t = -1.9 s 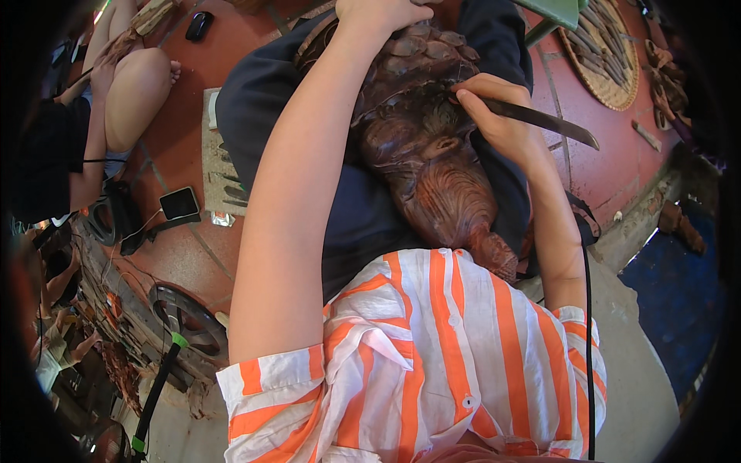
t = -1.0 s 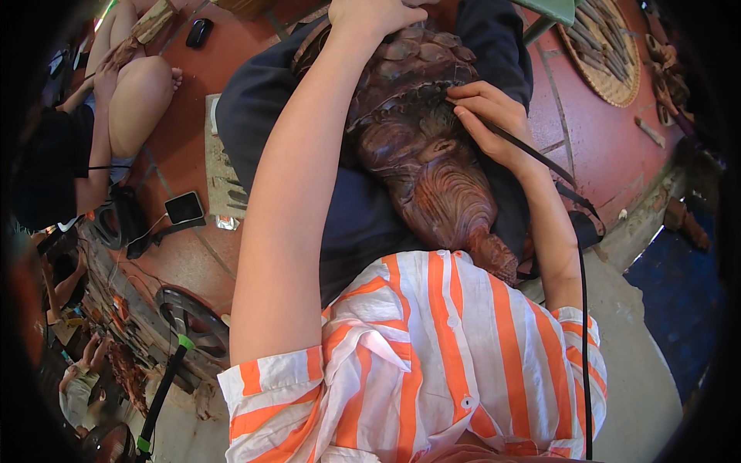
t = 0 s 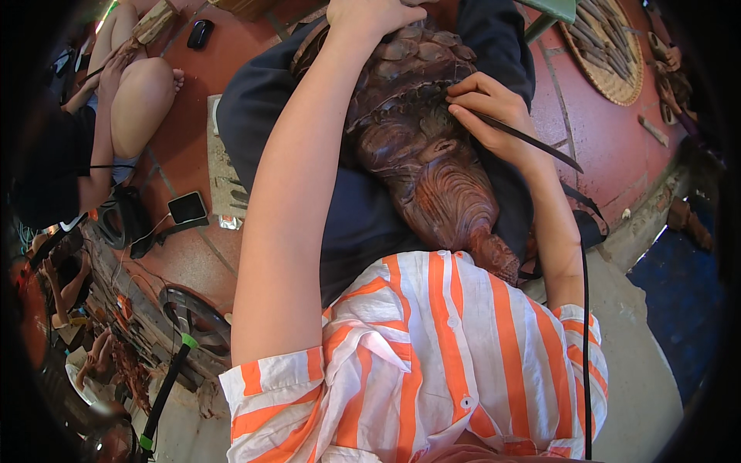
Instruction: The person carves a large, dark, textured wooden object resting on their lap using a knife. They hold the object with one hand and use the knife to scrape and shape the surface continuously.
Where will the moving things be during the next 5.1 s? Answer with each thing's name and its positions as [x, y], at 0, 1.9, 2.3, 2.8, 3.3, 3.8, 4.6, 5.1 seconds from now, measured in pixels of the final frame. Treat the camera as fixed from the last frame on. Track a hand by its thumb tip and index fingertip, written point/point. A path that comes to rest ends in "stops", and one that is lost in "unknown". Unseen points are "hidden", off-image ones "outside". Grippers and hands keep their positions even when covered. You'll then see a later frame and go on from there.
long flat metal carving knife: [521, 135] [491, 88] [488, 71] [492, 68] [481, 70] [484, 68] [485, 68] [490, 63]
dark carved wooden statue: [419, 147] [396, 148] stops
left hand: [420, 12]/[383, 2] [404, 15]/[365, 3] [403, 15]/[364, 0] [406, 16]/[369, 3] stops
right hand: [458, 107]/[456, 100] [445, 84]/[455, 84] [439, 77]/[440, 78] [436, 80]/[437, 79] [432, 82]/[437, 80] [435, 83]/[440, 80] [435, 85]/[440, 63] [435, 83]/[448, 38]

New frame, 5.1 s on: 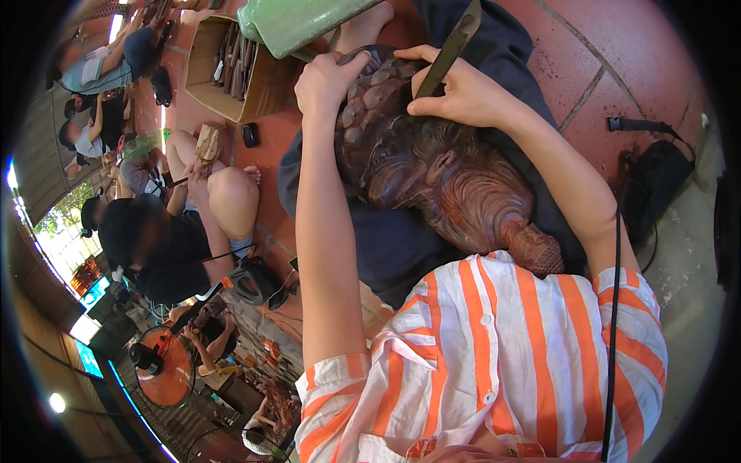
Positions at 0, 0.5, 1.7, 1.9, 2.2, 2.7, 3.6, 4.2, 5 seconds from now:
long flat metal carving knife: [447, 56] [443, 58] [442, 60] [447, 68] [539, 50] [549, 70] [460, 76] [411, 87] [413, 80]
right hand: [410, 109]/[399, 60] [406, 114]/[409, 102] [409, 110]/[406, 89] [411, 112]/[411, 95] [488, 61]/[484, 61] [506, 62]/[498, 61] [421, 131]/[430, 122] [411, 141]/[403, 121] [408, 136]/[405, 122]

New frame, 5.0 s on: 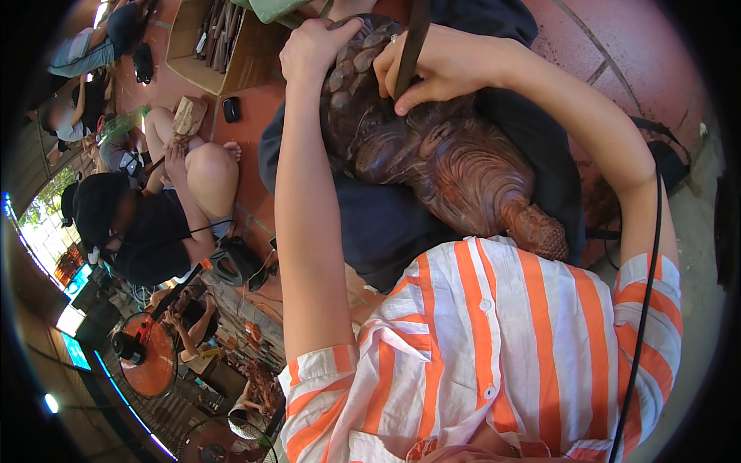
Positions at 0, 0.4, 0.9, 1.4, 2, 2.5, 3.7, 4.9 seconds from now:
long flat metal carving knife: [412, 49] [422, 51] [427, 48] [425, 48] [418, 65] [416, 68] [417, 46] [408, 53]

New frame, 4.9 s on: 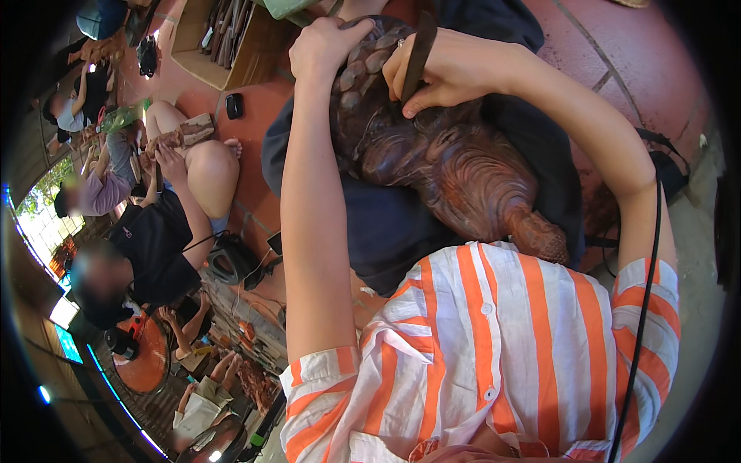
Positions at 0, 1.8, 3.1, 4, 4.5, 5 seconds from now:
long flat metal carving knife: [418, 58] [442, 53] [417, 48] [415, 47] [427, 48] [453, 42]
right hand: [416, 113]/[417, 95] [418, 111]/[409, 96] [406, 109]/[408, 92] [405, 107]/[406, 89] [410, 112]/[409, 91] [419, 91]/[419, 81]

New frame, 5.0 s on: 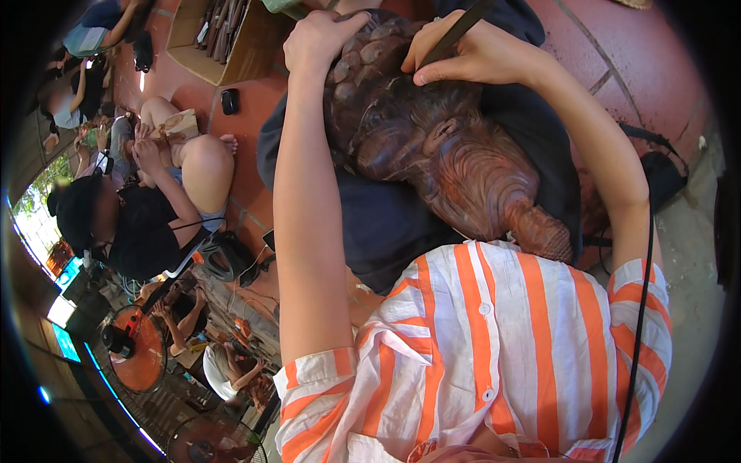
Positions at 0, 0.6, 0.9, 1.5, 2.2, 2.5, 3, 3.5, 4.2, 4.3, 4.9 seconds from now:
long flat metal carving knife: [453, 35] [430, 42] [433, 37] [422, 37] [440, 45] [448, 41] [460, 43] [454, 43] [449, 44] [460, 45] [475, 52]
right hand: [418, 84]/[417, 74] [409, 101]/[407, 78] [410, 99]/[409, 80] [405, 93]/[404, 75] [411, 103]/[411, 85] [414, 98]/[410, 84] [418, 99]/[415, 88] [417, 100]/[413, 88] [414, 97]/[414, 82] [415, 95]/[420, 84] [420, 91]/[420, 81]

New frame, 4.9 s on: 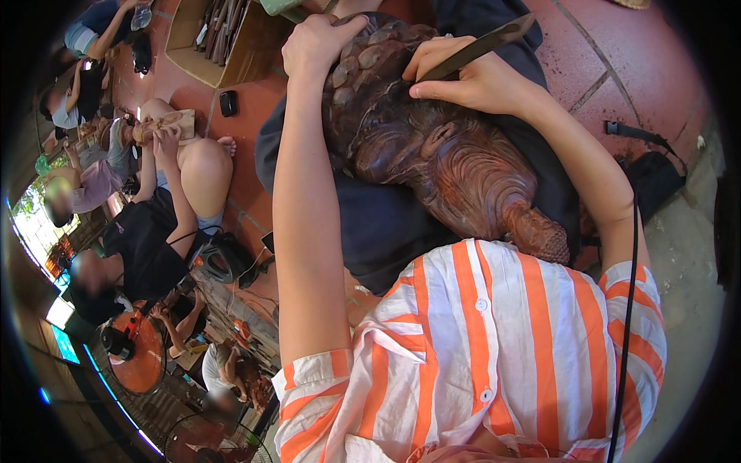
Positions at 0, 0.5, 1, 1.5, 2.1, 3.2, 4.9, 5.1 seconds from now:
long flat metal carving knife: [472, 52] [476, 51] [436, 44] [439, 37] [441, 41] [558, 68] [561, 55] [560, 55]
dark carved wooden statue: [434, 141] [434, 141] [432, 141] [434, 140] [434, 139] [431, 136] [426, 128] [425, 128]
left hand: [366, 22]/[337, 26] [368, 23]/[339, 24] [366, 21]/[339, 27] [366, 22]/[338, 27] [366, 21]/[339, 26] [364, 23]/[338, 34] [352, 29]/[329, 43] [351, 28]/[328, 44]
right hand: [418, 91]/[418, 81] [417, 88]/[421, 80] [407, 98]/[405, 80] [411, 90]/[412, 78] [410, 94]/[410, 79] [516, 60]/[509, 67] [524, 38]/[508, 46] unknown

